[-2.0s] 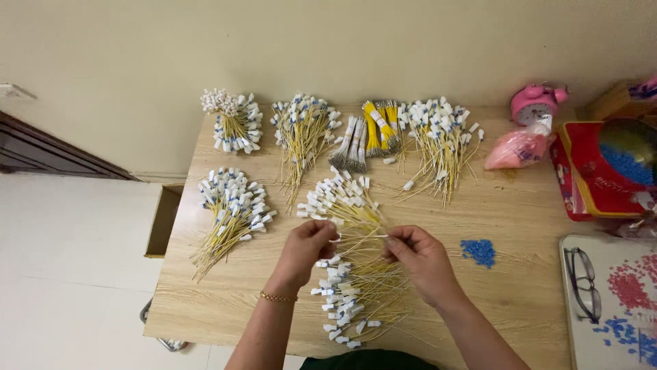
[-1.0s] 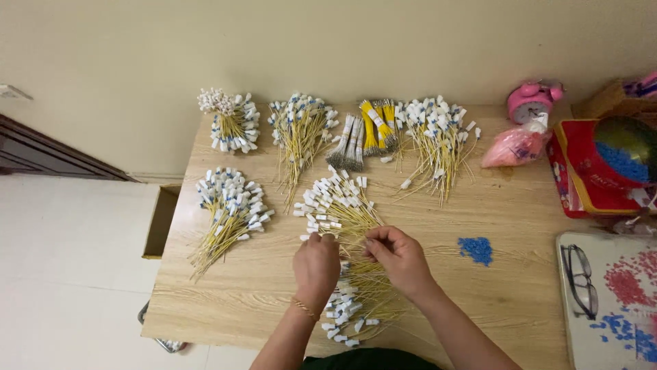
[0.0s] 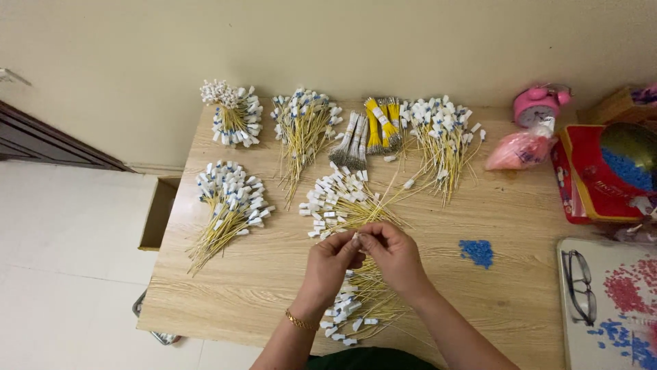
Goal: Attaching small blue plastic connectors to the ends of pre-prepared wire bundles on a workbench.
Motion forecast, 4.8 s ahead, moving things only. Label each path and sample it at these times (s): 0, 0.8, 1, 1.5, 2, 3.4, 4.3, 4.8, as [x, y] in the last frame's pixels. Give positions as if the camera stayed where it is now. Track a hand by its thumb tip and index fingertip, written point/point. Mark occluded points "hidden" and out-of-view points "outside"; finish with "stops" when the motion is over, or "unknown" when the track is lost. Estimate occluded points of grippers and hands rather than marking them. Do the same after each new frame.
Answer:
yellow wire with white plug: [378, 206] [393, 229] [373, 232] [367, 237] hidden hidden hidden hidden
yellow wire with white plug: hidden hidden hidden hidden hidden [362, 246] [371, 227] [381, 235]
left hand: [357, 241]/[359, 233] [364, 256]/[372, 249] [363, 264]/[371, 261] [344, 277]/[341, 264] [353, 260]/[345, 255] [316, 238]/[315, 233] [361, 262]/[366, 252] [370, 266]/[372, 262]
right hand: [361, 238]/[359, 232] [371, 260]/[365, 247] [372, 275]/[364, 259] [459, 265]/[465, 265] [443, 255]/[444, 249] [402, 260]/[396, 251] [367, 254]/[364, 248] [376, 268]/[367, 254]

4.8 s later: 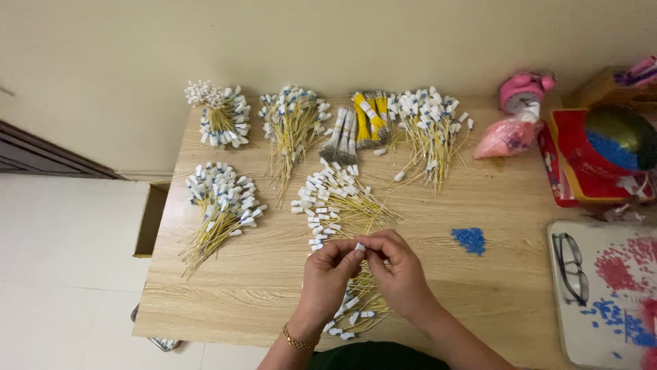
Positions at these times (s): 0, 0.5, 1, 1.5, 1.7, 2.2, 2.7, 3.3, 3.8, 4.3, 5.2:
yellow wire with white plug: [370, 224] [369, 258] hidden hidden hidden hidden hidden hidden hidden hidden hidden
yellow wire with white plug: hidden hidden hidden hidden [357, 236] [359, 237] [375, 212] [380, 216] [377, 214] [375, 236] hidden
small blue plastic connector: hidden hidden hidden hidden hidden hidden hidden [371, 246] [371, 243] [361, 257] hidden
left hand: [360, 255]/[363, 250] [349, 276]/[348, 266] [319, 238]/[317, 232] [323, 235]/[316, 232] [324, 237]/[319, 231] [338, 240]/[328, 227] [373, 257]/[373, 246] [374, 256]/[373, 248] [371, 255]/[374, 243] [361, 264]/[365, 255] [330, 236]/[327, 231]
right hand: [367, 256]/[357, 243] [429, 250]/[428, 241] [451, 235]/[453, 234] [460, 234]/[460, 230] [458, 234]/[460, 232] [428, 228]/[428, 224] [373, 249]/[369, 241] [376, 251]/[368, 244] [378, 252]/[368, 239] [377, 270]/[359, 254] [442, 230]/[448, 226]

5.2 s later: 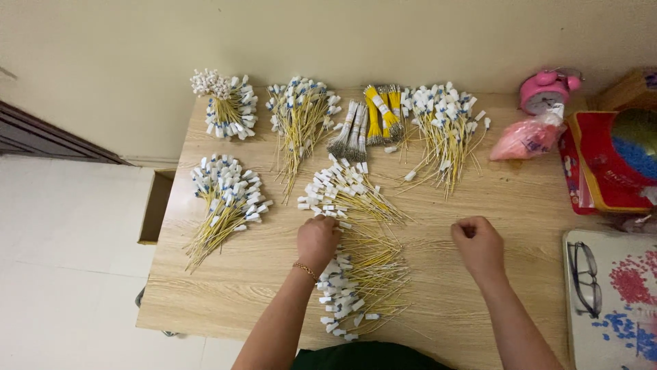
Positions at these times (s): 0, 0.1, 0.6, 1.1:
right hand: [454, 233]/[460, 228] [449, 232]/[450, 222] [413, 241]/[413, 233] [391, 251]/[391, 243]

